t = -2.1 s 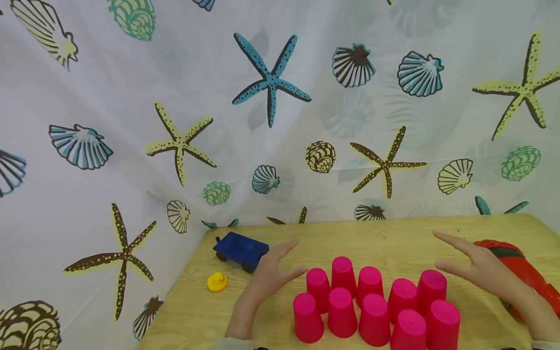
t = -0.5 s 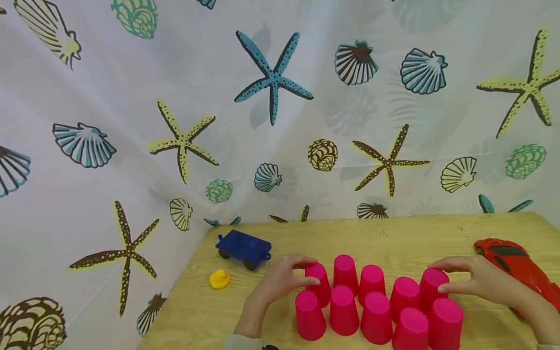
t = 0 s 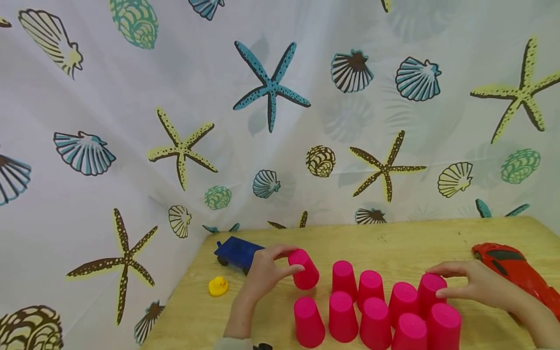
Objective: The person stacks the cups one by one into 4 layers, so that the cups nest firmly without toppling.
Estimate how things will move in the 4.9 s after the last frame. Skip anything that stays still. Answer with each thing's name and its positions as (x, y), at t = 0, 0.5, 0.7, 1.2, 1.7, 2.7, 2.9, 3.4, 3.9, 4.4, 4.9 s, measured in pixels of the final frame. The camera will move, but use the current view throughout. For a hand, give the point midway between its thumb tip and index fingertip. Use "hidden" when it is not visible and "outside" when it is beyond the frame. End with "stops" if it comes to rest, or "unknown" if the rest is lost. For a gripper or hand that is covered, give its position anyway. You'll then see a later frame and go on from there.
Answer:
pink plastic cup: (303, 269) (308, 247) (312, 240) (324, 238) (328, 244) stops
pink plastic cup: (431, 292) (432, 292) (432, 292) (433, 291) (433, 292) (433, 291) (432, 292) (433, 285) (417, 256) (390, 240) (368, 238)
left hand: (285, 248) (288, 230) (293, 224) (306, 222) (311, 226) (310, 223) (302, 222) (287, 250) (285, 289) (287, 294) (287, 298)
right hand: (401, 270) (401, 271) (401, 270) (403, 269) (402, 269) (402, 269) (402, 270) (407, 262) (398, 244) (371, 228) (347, 225)

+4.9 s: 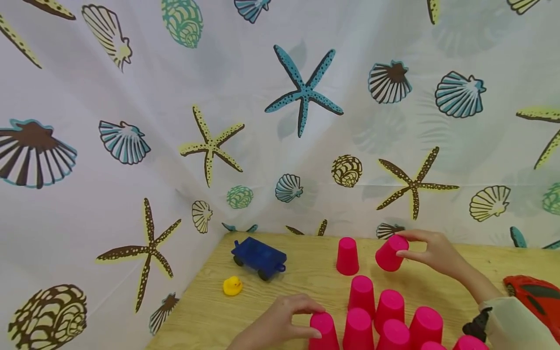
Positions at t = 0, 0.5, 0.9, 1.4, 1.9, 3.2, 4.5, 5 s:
pink plastic cup: (392, 253) (380, 254) (374, 257) (373, 256) (377, 259) stops
pink plastic cup: (323, 332) (323, 332) (324, 334) (323, 335) (323, 335) (305, 283) (393, 246) (403, 257)
left hand: (305, 306) (305, 306) (304, 307) (304, 307) (304, 307) (286, 263) (368, 230) (382, 241)
right hand: (370, 237) (357, 238) (352, 240) (350, 240) (352, 238) (436, 291) (441, 323) (441, 323)

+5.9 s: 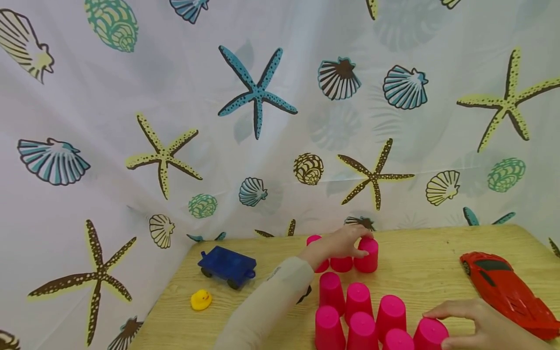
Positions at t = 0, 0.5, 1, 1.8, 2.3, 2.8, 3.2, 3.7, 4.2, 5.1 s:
pink plastic cup: (430, 334) (430, 334) (430, 334) (432, 281) (405, 253) (394, 253) (391, 254) stops
pink plastic cup: (331, 291) (331, 291) (331, 291) (331, 291) (331, 291) (331, 292) (329, 293) (324, 294) (324, 294) (305, 232)
left hand: (347, 240) (343, 235) (343, 225) (302, 240) (310, 269) (311, 273) (308, 274) (303, 275) (303, 274) (283, 219)
right hand: (403, 310) (402, 310) (403, 311) (414, 263) (388, 242) (374, 239) (370, 239) (365, 237) (368, 236) (368, 271)

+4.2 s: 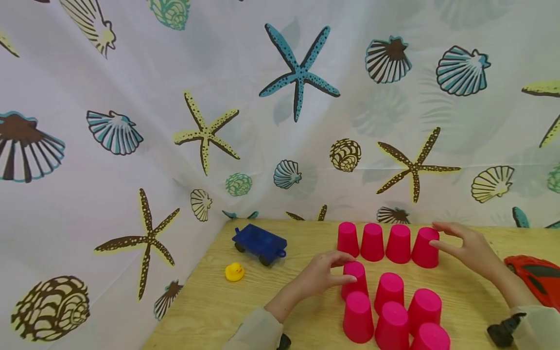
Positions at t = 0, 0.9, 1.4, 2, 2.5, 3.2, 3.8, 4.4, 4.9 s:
pink plastic cup: (354, 280) (340, 219) (352, 213) (360, 215) stops
pink plastic cup: (424, 309) (424, 309) (424, 309) hidden hidden (425, 308) (432, 303) (443, 262) (439, 231)
left hand: (334, 259) (317, 204) (328, 199) (336, 200) (339, 199) (338, 197) (319, 193) (319, 227) (330, 268)
right hand: (403, 228) (403, 263) (398, 279) unknown

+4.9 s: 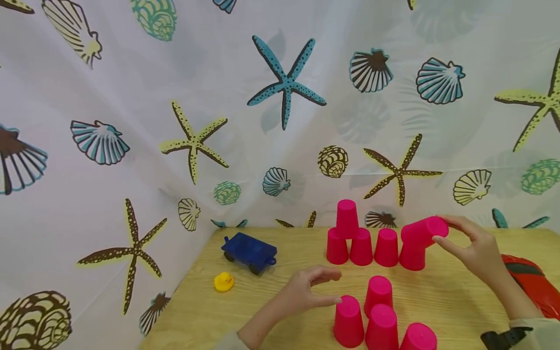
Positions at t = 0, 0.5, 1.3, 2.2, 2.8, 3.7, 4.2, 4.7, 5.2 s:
pink plastic cup: (424, 233) (414, 222) (406, 220) stops
pink plastic cup: (348, 321) (348, 321) (348, 322) (347, 322) (337, 307) (345, 221) (372, 215) (379, 218) (379, 223)
left hand: (321, 273) (324, 287) (325, 293) (324, 295) (314, 279) (317, 208) (348, 203) (360, 208) (362, 212)
right hand: (407, 223) (395, 212) (382, 207) (384, 201) (398, 221) (393, 302) (391, 317) stops

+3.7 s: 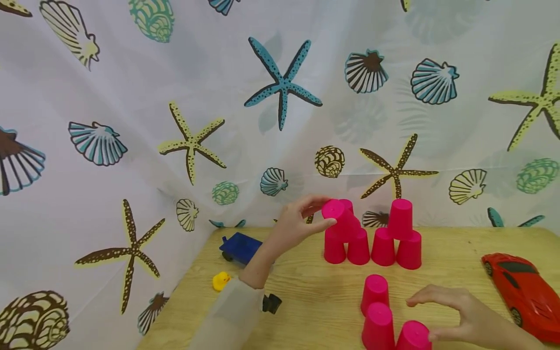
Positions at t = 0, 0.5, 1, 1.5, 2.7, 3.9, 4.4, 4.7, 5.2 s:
pink plastic cup: (341, 221) (369, 214) (376, 218) (376, 222) (372, 218) stops
pink plastic cup: (414, 336) (415, 338) (416, 337) (417, 335) (416, 335) (433, 324) (447, 253) (437, 218) (416, 191)
left hand: (313, 207) (344, 203) (356, 207) (358, 212) (350, 203) (345, 206) (349, 247) (354, 265) (354, 271)
right hand: (388, 301) (386, 316) (387, 315) (387, 315) (388, 315) (407, 295) (431, 240) (424, 212) (400, 184)

